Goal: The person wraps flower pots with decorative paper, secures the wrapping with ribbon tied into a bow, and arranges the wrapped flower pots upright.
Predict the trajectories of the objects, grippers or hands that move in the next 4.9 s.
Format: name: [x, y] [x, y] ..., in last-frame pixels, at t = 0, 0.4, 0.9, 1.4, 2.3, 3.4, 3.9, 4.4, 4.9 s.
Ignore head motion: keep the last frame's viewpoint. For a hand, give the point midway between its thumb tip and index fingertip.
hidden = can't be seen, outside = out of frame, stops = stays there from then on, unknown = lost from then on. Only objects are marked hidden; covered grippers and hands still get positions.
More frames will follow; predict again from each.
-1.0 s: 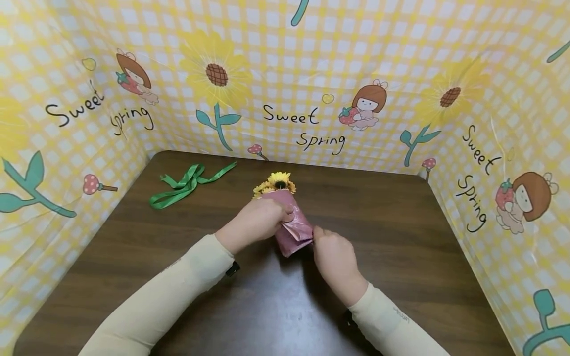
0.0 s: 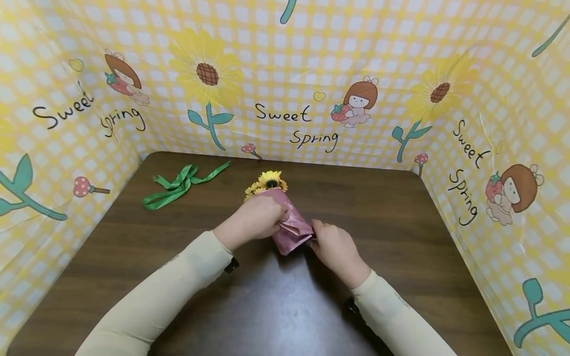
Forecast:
right hand: [304, 233] [305, 235] [303, 233] [289, 237] [267, 248] [283, 211] [280, 213] [278, 222] [275, 224]

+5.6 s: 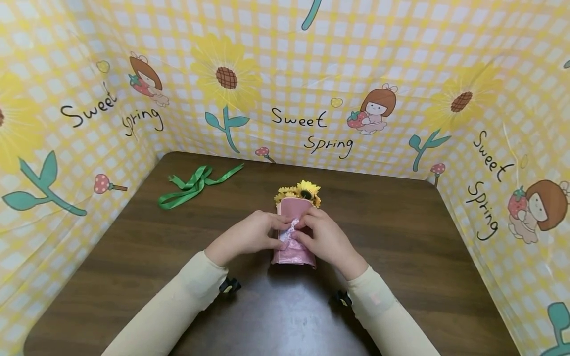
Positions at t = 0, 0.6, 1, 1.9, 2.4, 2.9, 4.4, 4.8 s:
green satin ribbon: [194, 185] [194, 185] [194, 185] [197, 184] hidden hidden [324, 186] [266, 195]
left hand: [281, 235] [281, 236] [279, 236] [182, 176] unknown

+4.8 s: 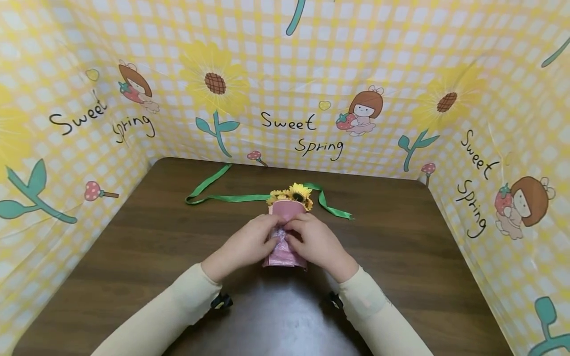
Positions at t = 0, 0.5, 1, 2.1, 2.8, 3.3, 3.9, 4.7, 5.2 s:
green satin ribbon: [256, 198] [256, 198] [256, 198] [261, 201] [314, 209] stops
right hand: [277, 232] [275, 232] [303, 215] [364, 197] [394, 213] [338, 207] [285, 227] [286, 237] [288, 224]

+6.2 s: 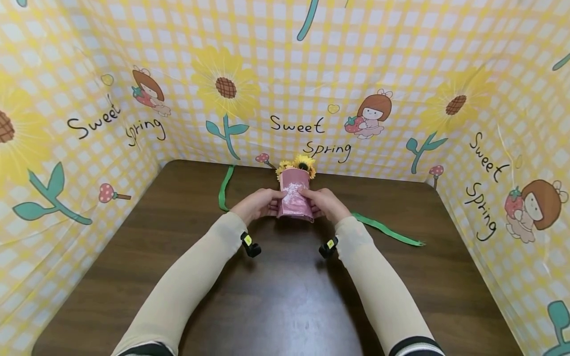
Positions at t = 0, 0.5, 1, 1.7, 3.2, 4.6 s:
sunflowers wrapped in pink paper: [296, 189] [297, 189] [298, 190] [297, 214] [296, 222] [296, 222]
green satin ribbon: [277, 207] [275, 206] [276, 208] [276, 232] [272, 240] [285, 213]
left hand: [278, 195] [277, 193] [279, 196] [277, 220] [239, 210] [284, 173]
right hand: [291, 196] [294, 197] [297, 200] [298, 222] [284, 231] [284, 230]

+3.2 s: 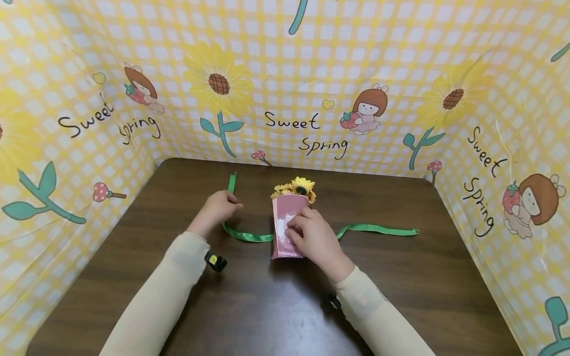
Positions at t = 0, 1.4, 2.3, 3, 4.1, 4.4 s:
green satin ribbon: [267, 238] [279, 211] [300, 212] [303, 215] [319, 237] [319, 237]
left hand: [234, 208] [277, 170] [281, 218] [283, 231] stops
right hand: [279, 229] [278, 228] [280, 227] [299, 213] [374, 231] [381, 225]

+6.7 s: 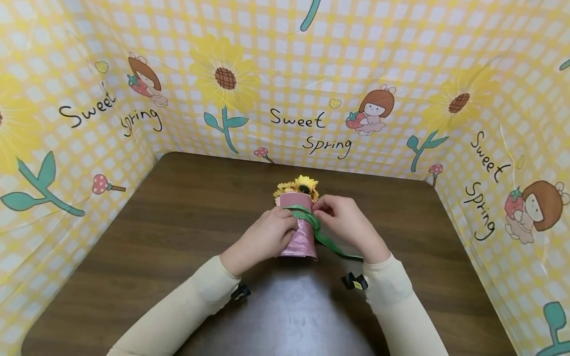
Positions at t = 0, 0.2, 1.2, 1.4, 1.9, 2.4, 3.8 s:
green satin ribbon: [313, 222] [310, 218] [305, 216] stops
left hand: [286, 228] [287, 221] stops
right hand: [303, 212] [306, 223] [303, 227] [304, 226] [297, 221] [300, 218] [296, 216]

